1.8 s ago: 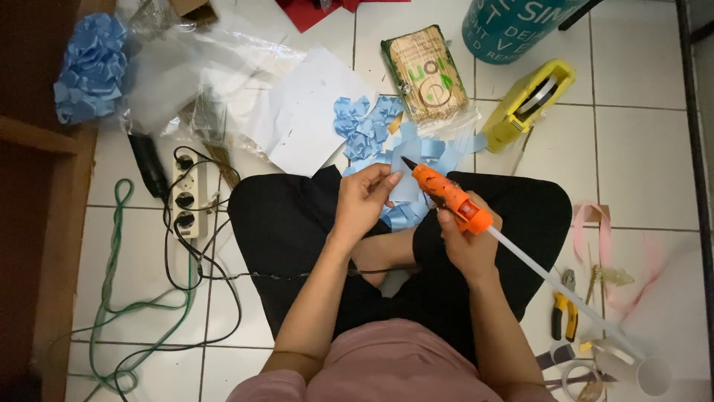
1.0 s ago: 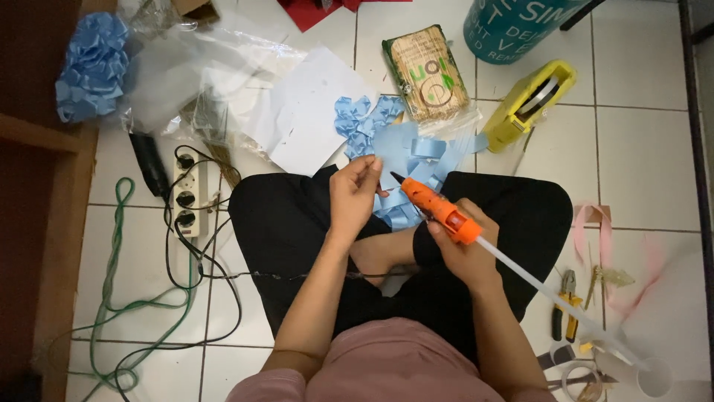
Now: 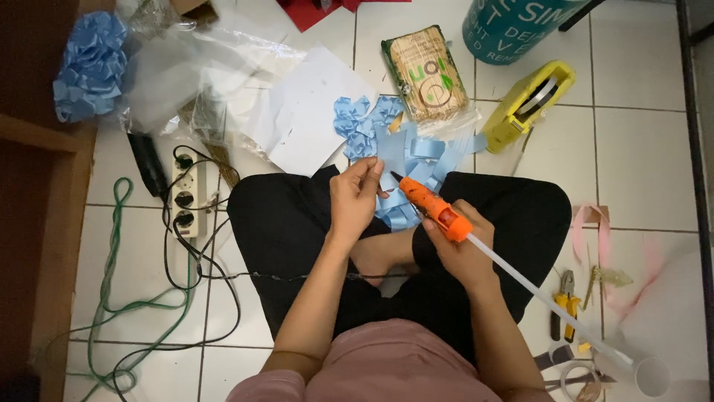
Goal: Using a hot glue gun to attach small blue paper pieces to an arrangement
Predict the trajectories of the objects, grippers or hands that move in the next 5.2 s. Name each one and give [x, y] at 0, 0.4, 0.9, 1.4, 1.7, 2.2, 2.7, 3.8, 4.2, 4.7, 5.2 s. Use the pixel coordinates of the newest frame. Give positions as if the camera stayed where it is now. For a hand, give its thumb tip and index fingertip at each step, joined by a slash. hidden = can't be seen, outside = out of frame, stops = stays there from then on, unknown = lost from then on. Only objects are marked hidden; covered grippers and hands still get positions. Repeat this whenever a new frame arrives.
orange hot glue gun: [435, 209] [482, 169] [486, 161] [456, 187] [446, 195] [458, 186] [452, 181] [467, 163] [468, 150] [458, 150] [480, 166]
light blue ribbon piece: [392, 157] [407, 176] [420, 197] [414, 198] [411, 200] [413, 198] [415, 199] [415, 199] [419, 201] [414, 201] [407, 189]
left hand: [378, 165]/[385, 164] [393, 177]/[400, 178] [410, 183]/[415, 186] [406, 180]/[415, 187] [406, 179]/[414, 185] [406, 177]/[413, 184] [405, 181]/[413, 187] [409, 183]/[412, 182] [411, 185]/[416, 191] [410, 181]/[412, 185] [398, 174]/[398, 176]
right hand: [426, 218]/[439, 226] [442, 182]/[459, 172] [436, 178]/[459, 170] [421, 185]/[440, 183] [424, 186]/[438, 183] [424, 184]/[451, 180] [428, 187]/[451, 178] [423, 180]/[446, 166] [425, 179]/[442, 168] [424, 184]/[441, 167] [423, 199]/[443, 175]

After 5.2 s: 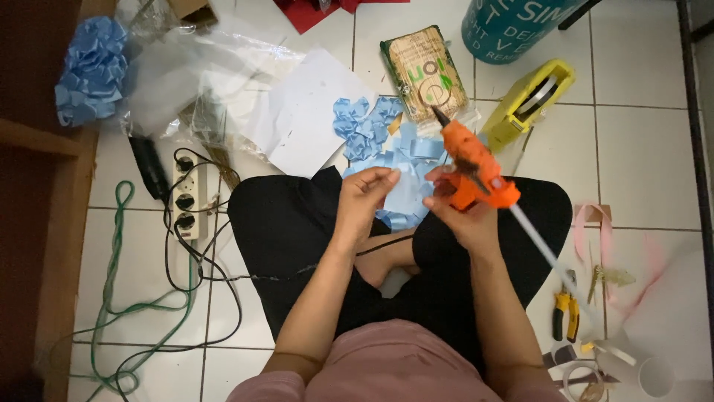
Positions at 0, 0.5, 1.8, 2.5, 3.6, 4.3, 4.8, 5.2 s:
orange hot glue gun: [476, 166] [438, 203] [456, 157] [461, 152] [473, 179] [456, 206] [456, 206] [439, 217]
light blue ribbon piece: [405, 190] [398, 196] [406, 173] [414, 188] [415, 183] [399, 177] [398, 176] [385, 170]
left hand: [396, 175]/[396, 177] [396, 180]/[400, 180] [404, 179]/[402, 171] [404, 190]/[403, 193] [402, 184]/[403, 178] [388, 172]/[388, 163] [389, 171]/[389, 164] [375, 164]/[376, 158]
right hand: [420, 200]/[440, 175] [405, 215]/[434, 198] [414, 182]/[434, 172] [432, 189]/[445, 170] [461, 194]/[454, 200] [449, 218]/[451, 220] [448, 215]/[451, 218] [431, 217]/[446, 219]

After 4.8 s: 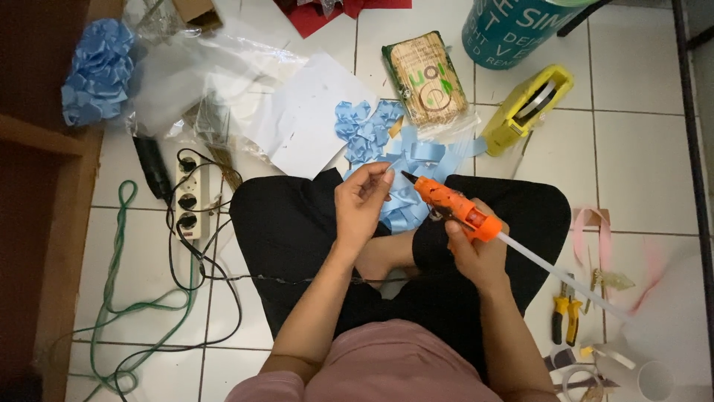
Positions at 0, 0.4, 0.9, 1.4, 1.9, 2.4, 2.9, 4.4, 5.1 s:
orange hot glue gun: [457, 209] [440, 219] [432, 231] [440, 218] [444, 209] [447, 183] [449, 174] [468, 218] [466, 220]
light blue ribbon piece: [400, 179] [388, 172] [389, 171] [392, 174] [391, 178] [465, 285] [463, 271] [400, 167] [395, 169]
left hand: [391, 173]/[391, 166] [378, 167]/[379, 161] [381, 168]/[382, 161] [384, 172]/[384, 164] [380, 171]/[381, 164] [459, 269]/[462, 268] [454, 257]/[454, 256] [388, 173]/[386, 164] [384, 169]/[388, 166]
right hand: [449, 217]/[452, 220] [433, 219]/[447, 222] [422, 235]/[437, 240] [427, 225]/[442, 240] [430, 219]/[445, 227] [432, 172]/[449, 178] [453, 167]/[457, 164] [455, 233]/[462, 231] [455, 235]/[462, 238]

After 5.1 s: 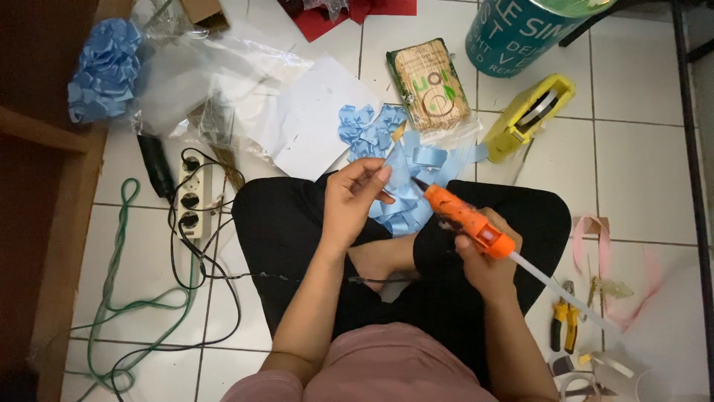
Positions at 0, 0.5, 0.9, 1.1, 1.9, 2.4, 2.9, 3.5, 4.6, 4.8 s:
orange hot glue gun: [469, 221] [489, 168] [495, 172] [477, 203] [470, 168] [496, 183] [463, 224] [474, 172] [481, 161] [480, 162]
light blue ribbon piece: [398, 170] [427, 213] [427, 216] [421, 220] [417, 207] [412, 204] [409, 199] [418, 194] [424, 195] [424, 197]
left hand: [387, 170]/[391, 167] [417, 208]/[424, 202] [421, 206]/[426, 205] [417, 202]/[425, 202] [416, 204]/[421, 201] [407, 193]/[411, 191] [409, 189]/[411, 186] [418, 192]/[421, 188] [417, 188]/[416, 193] [418, 189]/[415, 195]
right hand: [458, 235]/[464, 239] [441, 199]/[461, 183] [441, 203]/[457, 190] [430, 207]/[449, 192] [428, 206]/[442, 181] [435, 211]/[448, 189] [419, 218]/[430, 210] [418, 208]/[442, 194] [436, 191]/[456, 177] [433, 194]/[456, 179]

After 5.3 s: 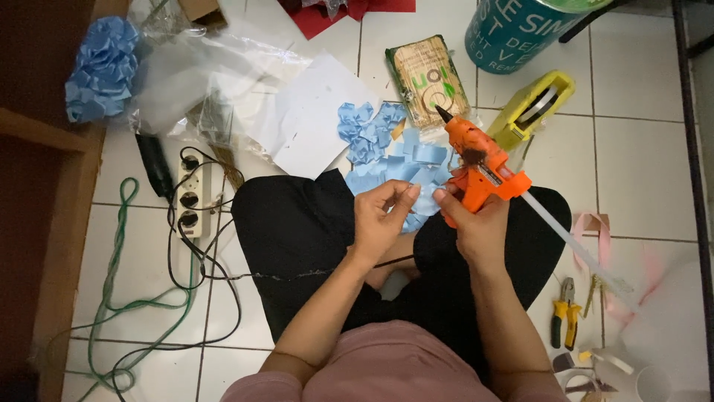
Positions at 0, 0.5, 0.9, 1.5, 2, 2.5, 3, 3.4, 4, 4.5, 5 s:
orange hot glue gun: [484, 163] [482, 163] [479, 165] [487, 167] [476, 168] [477, 168] [472, 168] [478, 160] [459, 157] [447, 154] [446, 157]
light blue ribbon piece: [425, 200] [426, 200] [424, 201] [428, 200] [422, 201] [422, 201] [421, 200] [423, 192] [366, 156] hidden hidden
left hand: [415, 188]/[417, 200] [419, 190]/[419, 197] [414, 189]/[414, 195] [382, 177]/[388, 202] [414, 189]/[411, 195] [419, 191]/[418, 194] [414, 188]/[413, 193] [416, 187]/[412, 190] [365, 150]/[364, 148] [371, 152]/[375, 156] [391, 179]/[394, 176]
right hand: [437, 193]/[459, 176] [437, 192]/[457, 178] [437, 192]/[454, 179] [442, 194]/[460, 182] [438, 194]/[454, 180] [437, 195]/[453, 181] [433, 194]/[450, 177] [437, 186]/[456, 173] [448, 165]/[438, 171] [438, 161]/[433, 167] [435, 164]/[431, 169]

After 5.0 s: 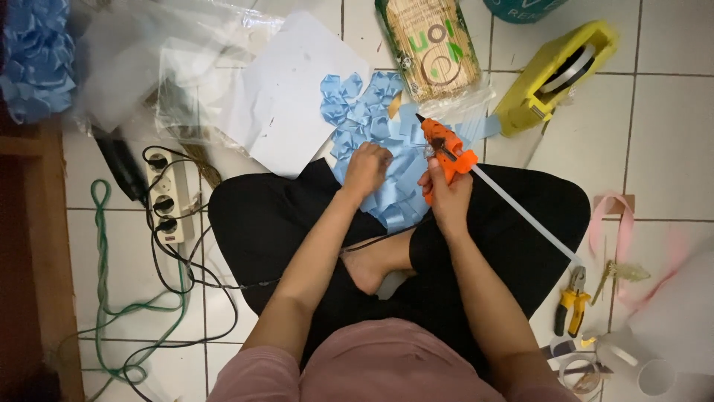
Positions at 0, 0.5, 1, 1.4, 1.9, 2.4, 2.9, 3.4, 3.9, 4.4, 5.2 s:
orange hot glue gun: [447, 151] [469, 149] [478, 177] [463, 242] [441, 244] [439, 245] [432, 257] [444, 255] [485, 202] [478, 216] [466, 212]
light blue ribbon piece: [389, 163] [396, 164] [410, 204] [395, 199] [390, 202] [387, 203] [375, 194] [373, 194] [413, 232] [409, 238] [404, 237]
left hand: [386, 162]/[389, 159] [379, 161]/[384, 149] [398, 202]/[390, 167] [378, 194]/[375, 187] [376, 199]/[376, 192] [372, 198]/[373, 193] [359, 193]/[359, 190] [355, 193]/[354, 188] [401, 223]/[404, 217] [396, 214]/[403, 218] [397, 216]/[400, 214]
right hand: [434, 161]/[430, 164] [443, 160]/[444, 160] [426, 202]/[447, 185] [446, 257]/[450, 236] [430, 258]/[442, 247] [429, 257]/[440, 248] [418, 269]/[433, 260] [429, 272]/[439, 250] [428, 221]/[455, 202] [426, 231]/[450, 216] [420, 229]/[432, 217]

